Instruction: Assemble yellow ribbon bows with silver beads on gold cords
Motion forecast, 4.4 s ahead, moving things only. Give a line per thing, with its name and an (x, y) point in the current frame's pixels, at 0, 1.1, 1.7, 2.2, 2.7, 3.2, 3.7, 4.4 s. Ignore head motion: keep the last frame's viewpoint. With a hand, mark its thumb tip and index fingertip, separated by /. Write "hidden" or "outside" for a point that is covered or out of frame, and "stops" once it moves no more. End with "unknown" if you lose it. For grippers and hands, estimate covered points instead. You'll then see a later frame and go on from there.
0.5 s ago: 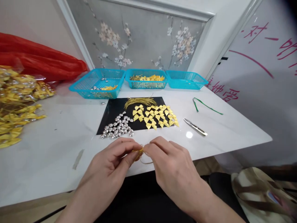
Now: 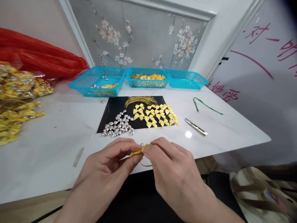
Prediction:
yellow ribbon bow with silver bead: (140, 151) (139, 157) (132, 166) (132, 168) (133, 167) (134, 169) (133, 166) (129, 166)
gold cord loop: (146, 163) (148, 157) (141, 176) (141, 176) (140, 178) (138, 179) (138, 176) hidden
left hand: (142, 153)/(143, 150) (137, 151)/(136, 152) (135, 166)/(140, 170) (134, 166)/(139, 172) (133, 165)/(138, 173) (131, 166)/(136, 181) (130, 167)/(138, 175) (129, 169)/(132, 163)
right hand: (155, 151)/(143, 158) (155, 150)/(145, 157) (147, 163)/(138, 172) (149, 165)/(140, 172) (146, 167)/(140, 175) (146, 168)/(140, 177) (147, 166)/(140, 176) (147, 171)/(132, 176)

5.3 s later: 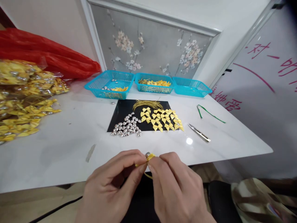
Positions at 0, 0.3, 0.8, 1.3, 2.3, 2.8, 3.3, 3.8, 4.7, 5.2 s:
yellow ribbon bow with silver bead: (148, 158) (147, 157) (138, 156) (142, 157) (142, 155) (141, 155) (141, 155) (142, 153) (137, 157) (136, 155)
gold cord loop: (148, 175) (146, 175) (133, 170) (139, 172) (145, 169) (143, 171) (142, 170) (141, 168) (141, 168) (138, 168)
left hand: (140, 164)/(147, 166) (140, 163)/(145, 162) (137, 157)/(132, 152) (140, 159)/(136, 156) (139, 159)/(138, 158) (140, 158)/(140, 160) (137, 158)/(138, 158) (136, 156)/(135, 155) (139, 158)/(140, 160) (135, 158)/(137, 159)
right hand: (155, 165)/(146, 165) (154, 165)/(146, 164) (183, 128)/(177, 127) (183, 127)/(171, 132) (153, 154)/(142, 162) (150, 157)/(141, 163) (150, 156)/(141, 164) (148, 155)/(141, 159) (148, 153)/(141, 160) (147, 155)/(140, 157)

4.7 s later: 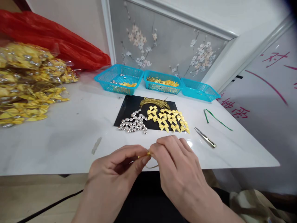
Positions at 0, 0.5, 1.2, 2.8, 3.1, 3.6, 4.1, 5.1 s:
yellow ribbon bow with silver bead: (148, 154) (147, 151) (145, 156) (147, 146) (148, 148) (156, 155) (158, 159) (157, 164)
gold cord loop: (151, 165) (149, 165) hidden (140, 161) (142, 166) (153, 175) (155, 176) (154, 188)
sewing needle with thread: hidden hidden hidden hidden (169, 154) (240, 131) (181, 147) (171, 166)
left hand: (150, 155)/(151, 157) (146, 155)/(148, 156) (144, 159)/(150, 155) (143, 148)/(134, 145) (148, 151)/(135, 148) (150, 157)/(143, 156) (155, 159)/(150, 160) (152, 167)/(152, 168)
right hand: (160, 150)/(150, 157) (159, 153)/(150, 154) (158, 151)/(150, 155) (182, 139)/(173, 136) (173, 150)/(170, 166) (240, 128)/(241, 132) (187, 146)/(189, 140) (166, 165)/(158, 170)

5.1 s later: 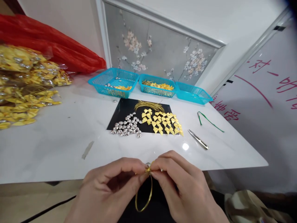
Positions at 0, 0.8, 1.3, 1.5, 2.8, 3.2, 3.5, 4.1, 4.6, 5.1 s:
yellow ribbon bow with silver bead: (148, 168) (147, 166) (148, 165) (148, 165) (146, 158) (152, 160) (153, 161) (151, 161) (154, 166) (153, 168)
gold cord loop: (144, 193) (144, 192) (142, 191) (144, 190) hidden (151, 174) (154, 177) (152, 178) (152, 183) (150, 185)
sewing needle with thread: (161, 170) (153, 156) (153, 156) (153, 155) hidden hidden (165, 160) (160, 168) (155, 175) (155, 176)
left hand: (144, 172)/(144, 173) (142, 171)/(142, 173) (143, 158)/(142, 157) (142, 167)/(140, 167) (146, 163)/(136, 158) (152, 166)/(140, 163) (156, 171)/(142, 162) (150, 169)/(141, 160) (154, 177)/(143, 167) (154, 175)/(144, 168)
right hand: (156, 169)/(148, 175) (157, 168)/(149, 177) (156, 169)/(150, 176) (156, 169)/(150, 177) (133, 191)/(123, 182) (174, 168)/(159, 167) (176, 175)/(161, 166) (170, 169)/(157, 164) (169, 164)/(157, 167) (165, 167)/(155, 175)

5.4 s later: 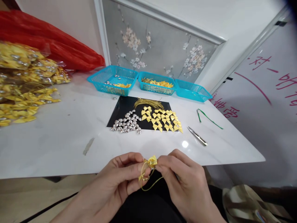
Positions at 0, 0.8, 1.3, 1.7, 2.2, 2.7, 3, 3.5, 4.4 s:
yellow ribbon bow with silver bead: (152, 162) (151, 163) (151, 163) (151, 163) (152, 165) (150, 165) (148, 164) (142, 164) (145, 167)
gold cord loop: (149, 178) (146, 180) (146, 181) (146, 182) (145, 177) (137, 174) (139, 176) (139, 182) (147, 186)
left hand: (153, 167)/(143, 161) (153, 167)/(143, 163) (154, 167)/(144, 164) (152, 168)/(142, 163) (152, 167)/(146, 170) (151, 165)/(143, 169) stops
right hand: (163, 162)/(154, 169) (158, 166)/(148, 173) (157, 166)/(147, 173) (158, 165)/(146, 171) (156, 165)/(154, 169) (162, 159)/(153, 167) (159, 159)/(148, 166) (156, 164)/(140, 172) (153, 165)/(145, 172)

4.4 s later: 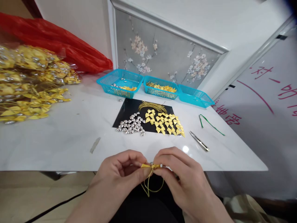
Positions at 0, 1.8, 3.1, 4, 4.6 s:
yellow ribbon bow with silver bead: (151, 166) (154, 169) (156, 165) (154, 176) (155, 168)
gold cord loop: (152, 183) (154, 186) (159, 178) (161, 186) (168, 192)
left hand: (153, 167)/(147, 168) (155, 167)/(147, 171) (147, 166)/(152, 172) (152, 168)/(156, 181) (159, 182)/(155, 192)
right hand: (159, 164)/(151, 170) (199, 178)/(191, 184) (166, 168)/(171, 179) (161, 171)/(166, 182) (165, 170)/(167, 179)

